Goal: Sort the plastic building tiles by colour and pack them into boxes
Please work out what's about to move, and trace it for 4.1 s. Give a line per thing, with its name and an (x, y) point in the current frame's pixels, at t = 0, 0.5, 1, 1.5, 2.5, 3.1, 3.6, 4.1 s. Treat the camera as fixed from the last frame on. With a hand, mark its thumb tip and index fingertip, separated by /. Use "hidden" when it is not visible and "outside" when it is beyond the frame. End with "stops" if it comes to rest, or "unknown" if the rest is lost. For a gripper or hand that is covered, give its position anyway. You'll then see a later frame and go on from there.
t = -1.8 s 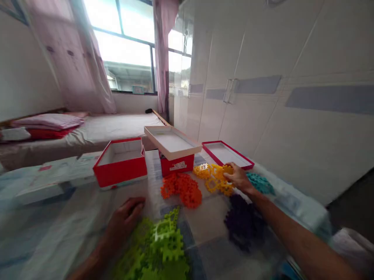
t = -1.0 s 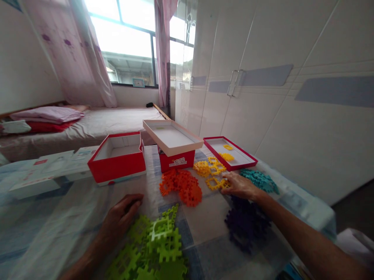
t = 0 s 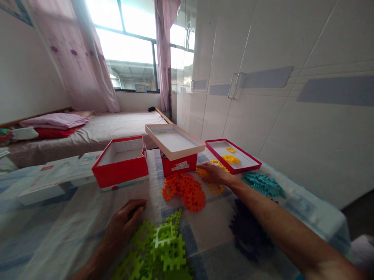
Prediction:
bunch of yellow tiles: (203, 171) (220, 147) (226, 151) (226, 151) (226, 151) (226, 151) (226, 151) hidden
yellow ring tile: (217, 187) (217, 187) (217, 187) (217, 187) (222, 156) (231, 156) hidden hidden
small yellow tile: (216, 163) (216, 163) (216, 163) (216, 163) (216, 163) (214, 162) (229, 156) hidden
right hand: (204, 178)/(196, 167) (221, 154)/(218, 144) (224, 159)/(222, 157) (223, 173)/(214, 165) (225, 157)/(220, 150) (215, 164)/(214, 165) (231, 154)/(228, 153) (223, 151)/(220, 143)

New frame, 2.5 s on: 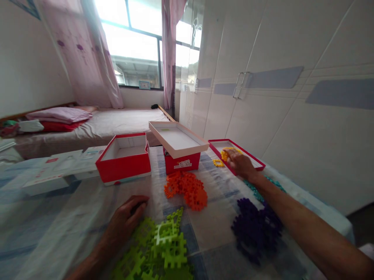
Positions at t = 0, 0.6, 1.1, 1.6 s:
yellow ring tile: (226, 156) (234, 156) hidden hidden
small yellow tile: (218, 163) (216, 162) (232, 156) hidden
right hand: (228, 157)/(223, 150) (217, 163)/(216, 165) (234, 155)/(231, 153) (226, 151)/(223, 143)

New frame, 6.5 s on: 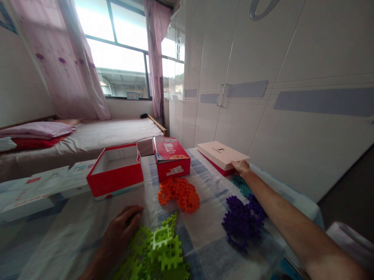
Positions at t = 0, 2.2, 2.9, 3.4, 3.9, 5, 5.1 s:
beige box lid: (223, 153) (230, 164) stops
red shoebox with hinged lid: (171, 158) (195, 160) (196, 160) stops
bunch of teal tiles: (242, 187) (242, 187) (242, 187) (242, 187) (245, 183) (252, 174) (251, 172)
right hand: (228, 159)/(234, 159) (227, 145)/(227, 146) unknown

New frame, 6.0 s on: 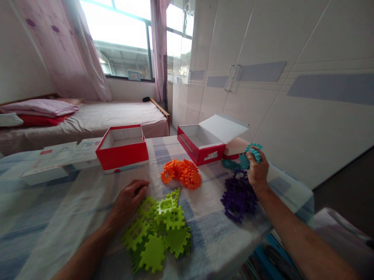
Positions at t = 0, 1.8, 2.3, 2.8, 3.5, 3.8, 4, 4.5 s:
bunch of teal tiles: (252, 154) (196, 142) stops
bunch of teal gear tiles: (231, 165) (226, 162) (235, 157) (238, 140) (197, 143) stops
purple square frame tile: hidden hidden hidden hidden (230, 172) (230, 172) (229, 172) (211, 186)
right hand: (248, 153)/(251, 148) (225, 164)/(229, 160) (234, 157)/(237, 154) (238, 138)/(240, 139) (247, 164)/(244, 162) (239, 171)/(239, 166) (229, 172)/(233, 163) (226, 169)/(224, 164)

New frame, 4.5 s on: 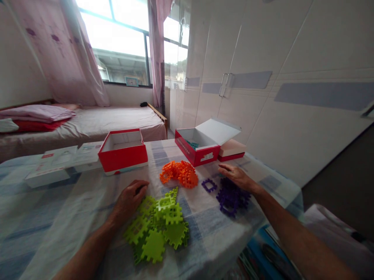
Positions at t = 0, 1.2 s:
right hand: (221, 169)/(220, 165) (202, 140)/(199, 135)

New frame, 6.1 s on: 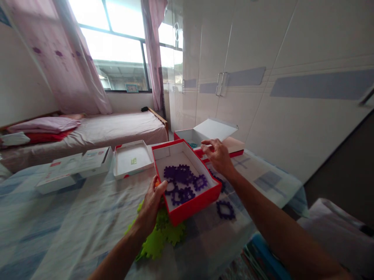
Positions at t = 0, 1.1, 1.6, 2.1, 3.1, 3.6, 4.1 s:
open red box: (185, 179) (183, 178) (183, 178) (183, 178) (175, 172) (178, 175) (222, 176)
bunch of purple tiles: (182, 183) (182, 183) (181, 182) (181, 182) (174, 176) (178, 180) (219, 181)
purple ring tile: (226, 209) (226, 209) (226, 209) (225, 207) (215, 174) hidden hidden
handful of purple tiles: (219, 182) (213, 173) (202, 148) hidden hidden hidden hidden
right hand: (203, 147)/(201, 145) (209, 175)/(210, 175) (203, 138)/(202, 139) (226, 212)/(223, 197) (213, 177)/(213, 172) (188, 183)/(189, 163) (224, 228)/(230, 223)

